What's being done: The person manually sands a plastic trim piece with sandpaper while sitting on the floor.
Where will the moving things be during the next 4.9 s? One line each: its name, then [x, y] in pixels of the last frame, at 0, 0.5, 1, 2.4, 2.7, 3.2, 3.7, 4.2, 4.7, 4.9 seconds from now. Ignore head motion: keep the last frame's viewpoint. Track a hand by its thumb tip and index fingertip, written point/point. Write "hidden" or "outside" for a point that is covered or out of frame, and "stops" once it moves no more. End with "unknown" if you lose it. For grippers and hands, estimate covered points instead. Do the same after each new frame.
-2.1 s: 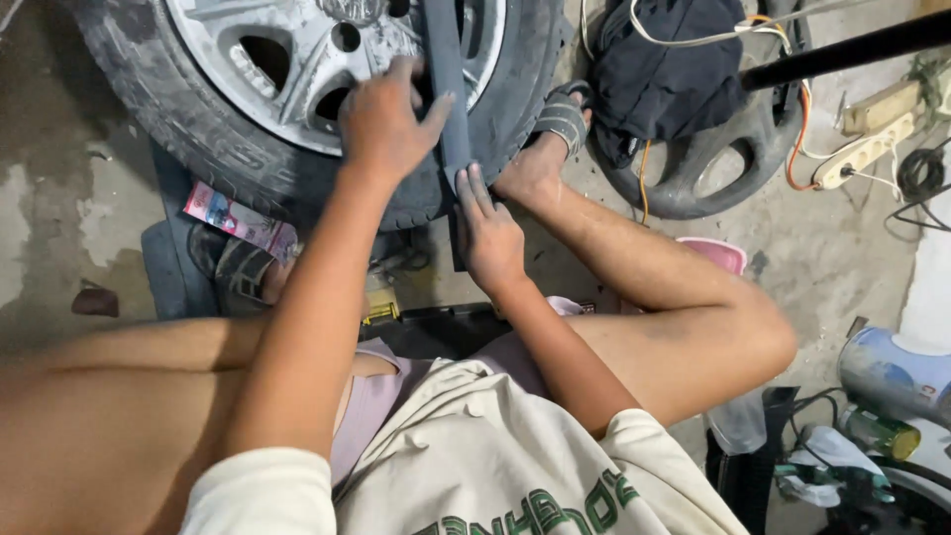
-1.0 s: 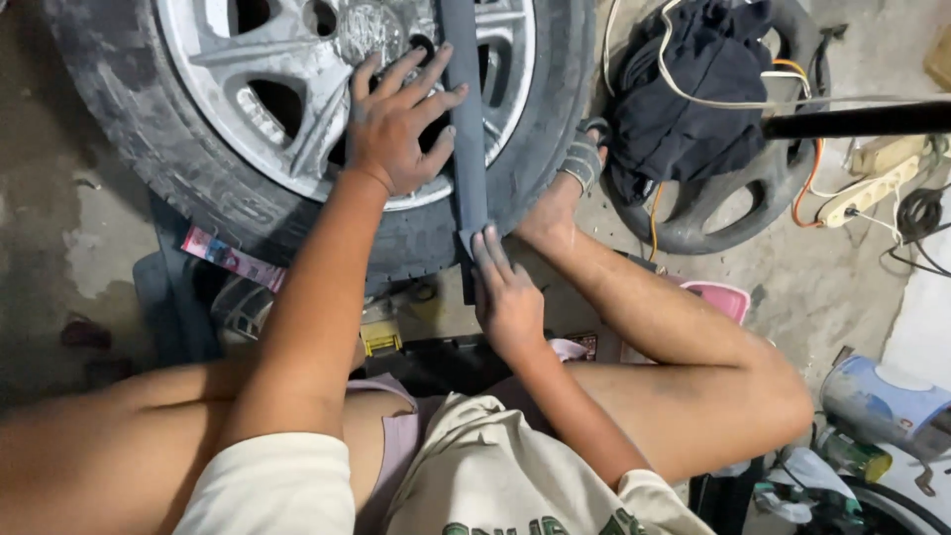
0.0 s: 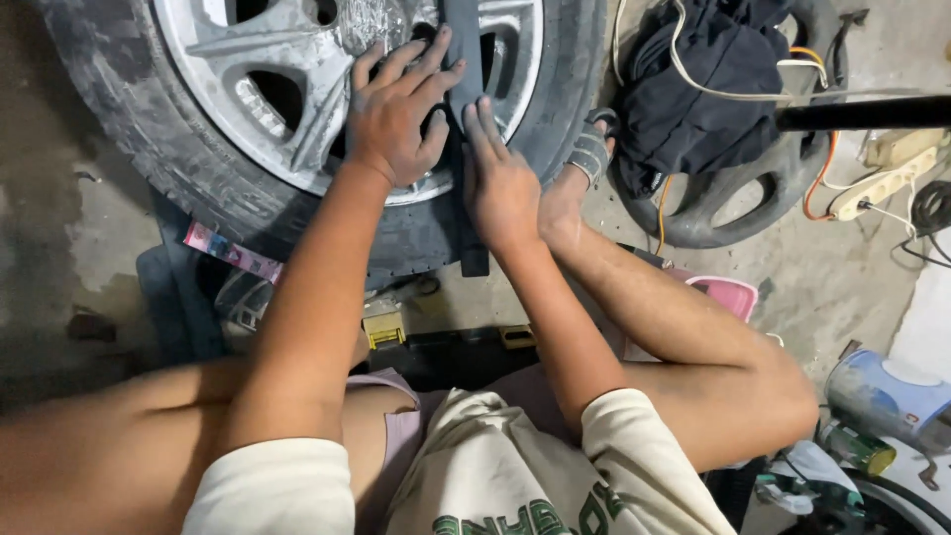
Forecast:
long dark grey plastic trim piece: [465, 77] [460, 94] [459, 94] [458, 85] [461, 78] [461, 82] [461, 85] [463, 98] [462, 83] [463, 66]
grey folded sandpaper: [474, 119] [472, 155] [472, 210] [477, 113] [476, 109] [463, 161] [479, 115] [472, 190] [482, 92] [474, 103]
left hand: [438, 115]/[460, 67] [438, 114]/[461, 63] [436, 126]/[458, 73] [436, 111]/[459, 68] [436, 115]/[460, 71] [442, 108]/[453, 37] [440, 108]/[454, 41] [443, 116]/[455, 46] [451, 110]/[450, 39] [452, 114]/[447, 37]
right hand: [470, 165]/[472, 118] [472, 191]/[473, 144] [585, 144]/[580, 125] [471, 163]/[475, 115] [475, 165]/[473, 113] [468, 185]/[468, 138] [472, 164]/[482, 116] [548, 157]/[540, 127] [472, 134]/[475, 85] [473, 150]/[469, 98]

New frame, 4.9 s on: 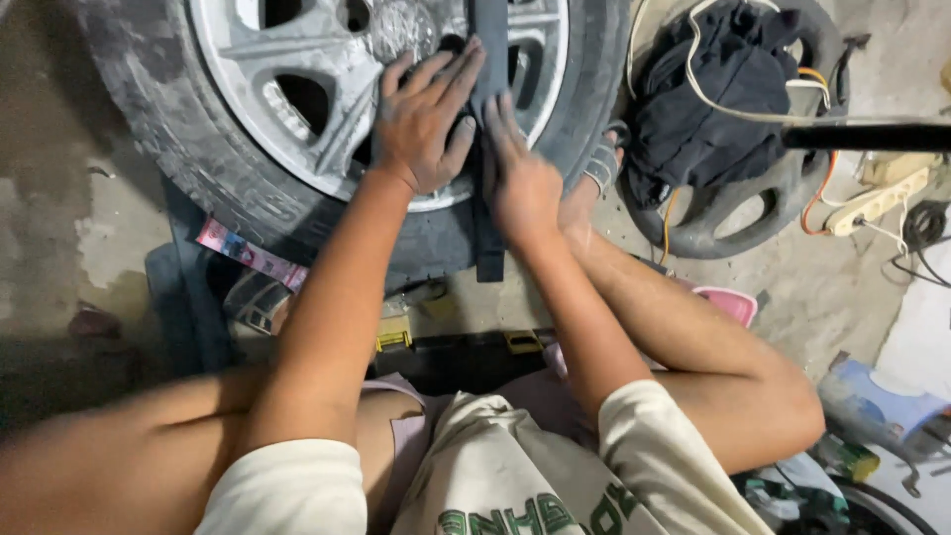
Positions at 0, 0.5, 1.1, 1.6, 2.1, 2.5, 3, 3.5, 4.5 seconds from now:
long dark grey plastic trim piece: [490, 77] [486, 86] [484, 119] [484, 140] [481, 136] [486, 140] stops
grey folded sandpaper: [495, 113] [500, 73] [489, 173] [485, 229] [480, 215] [479, 198] [526, 228] [524, 240] [515, 266]
right hand: [491, 158]/[491, 108] [488, 125]/[493, 75] [485, 207]/[488, 162] [482, 252]/[485, 213] [483, 250]/[483, 212] [478, 235]/[479, 197] [553, 226]/[527, 208] [544, 241]/[531, 233] [537, 274]/[522, 249]

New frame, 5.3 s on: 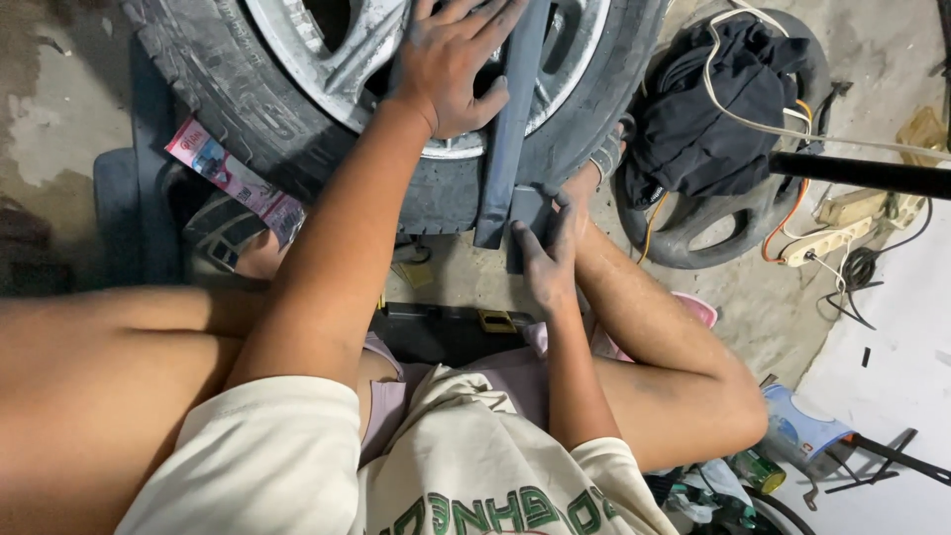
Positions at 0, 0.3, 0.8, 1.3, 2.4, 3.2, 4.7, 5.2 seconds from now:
long dark grey plastic trim piece: [514, 101] [512, 100] [510, 96] [504, 86] stops
grey folded sandpaper: [529, 223] [515, 219] [509, 211] [502, 212] [492, 203] [493, 171] [495, 174] [491, 208]
left hand: [507, 79]/outside [505, 77]/outside [503, 76]/outside [513, 67]/[520, 4] [509, 61]/[510, 1] stops
right hand: [523, 230]/[541, 190] [508, 207]/[523, 190] [497, 196]/[522, 181] [493, 193]/[523, 185] [489, 183]/[486, 198] [489, 167]/[500, 208] [486, 169]/[487, 195] [483, 189]/[490, 221]

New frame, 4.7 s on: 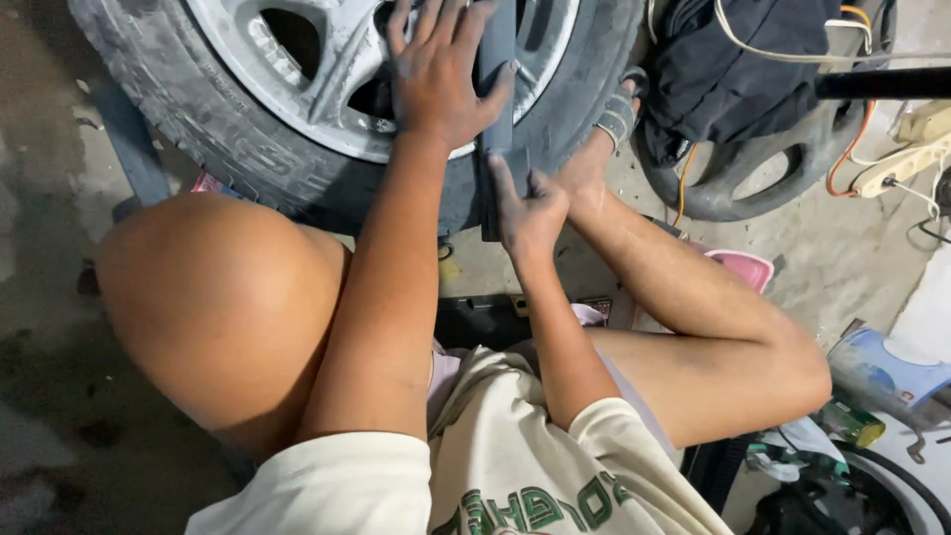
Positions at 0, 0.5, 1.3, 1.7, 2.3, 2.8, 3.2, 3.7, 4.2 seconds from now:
long dark grey plastic trim piece: [498, 82] [500, 79] [505, 81] [502, 76] [496, 93] [499, 94] [497, 99] [494, 105] [489, 114]
grey folded sandpaper: [511, 172] [512, 208] [515, 167] [519, 169] [529, 184] [520, 213] [527, 174] [520, 202] [517, 205]
right hand: [500, 169]/[507, 195] [501, 191]/[513, 221] [502, 164]/[517, 198] [507, 166]/[519, 198] [520, 175]/[524, 206] [511, 204]/[506, 220] [516, 161]/[512, 173] [509, 189]/[515, 223] [505, 197]/[509, 225]

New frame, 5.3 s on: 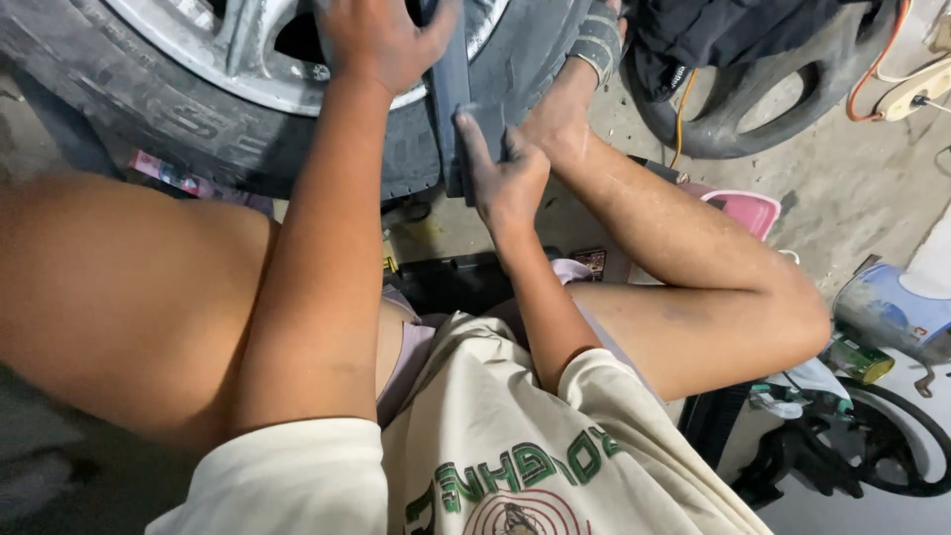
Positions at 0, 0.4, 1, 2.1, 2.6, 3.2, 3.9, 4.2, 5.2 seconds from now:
long dark grey plastic trim piece: hidden hidden [444, 66] hidden [448, 55] [443, 51] [431, 19] [431, 5] [440, 20]
grey folded sandpaper: [483, 132] [485, 154] [480, 166] [487, 130] [487, 155] [474, 158] [475, 142] [477, 160] [532, 209]
right hand: [464, 130]/[477, 160] [470, 139]/[483, 162] [465, 154]/[468, 173] [473, 127]/[490, 167] [469, 139]/[479, 165] [460, 136]/[472, 167] [457, 133]/[480, 159] [461, 142]/[485, 182] [522, 204]/[543, 172]

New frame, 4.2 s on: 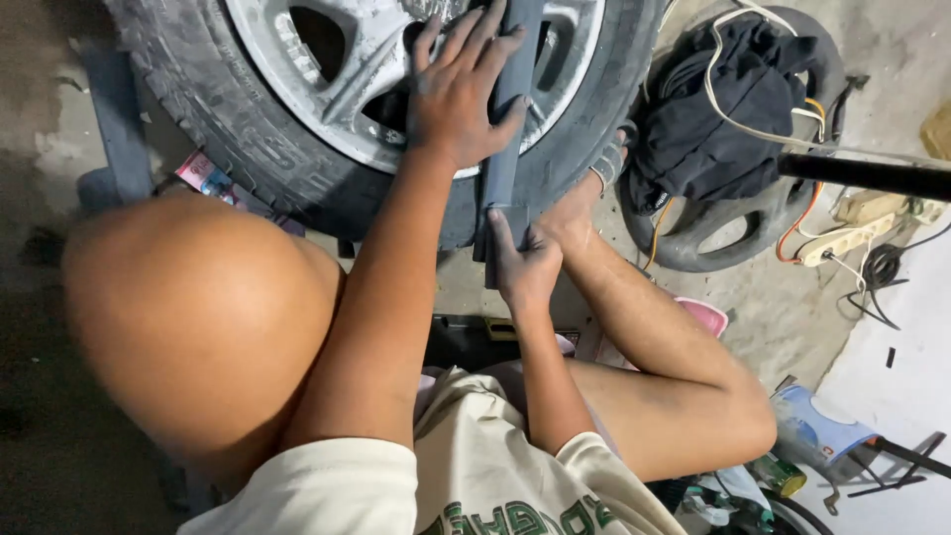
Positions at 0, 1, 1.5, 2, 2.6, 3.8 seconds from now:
long dark grey plastic trim piece: [511, 104] [511, 115] [543, 16] outside outside outside
grey folded sandpaper: [510, 227] [553, 278] [556, 207] [579, 177] [565, 188] [539, 172]
left hand: [521, 93]/[522, 31] [506, 129]/[515, 39] [507, 173]/[513, 74] [522, 148]/[479, 106] [522, 173]/[521, 118] [494, 209]/[519, 151]
right hand: [499, 210]/[511, 247] [547, 272]/[567, 249] [542, 217]/[559, 192] [567, 185]/[573, 163] [558, 189]/[570, 164] [518, 196]/[532, 155]

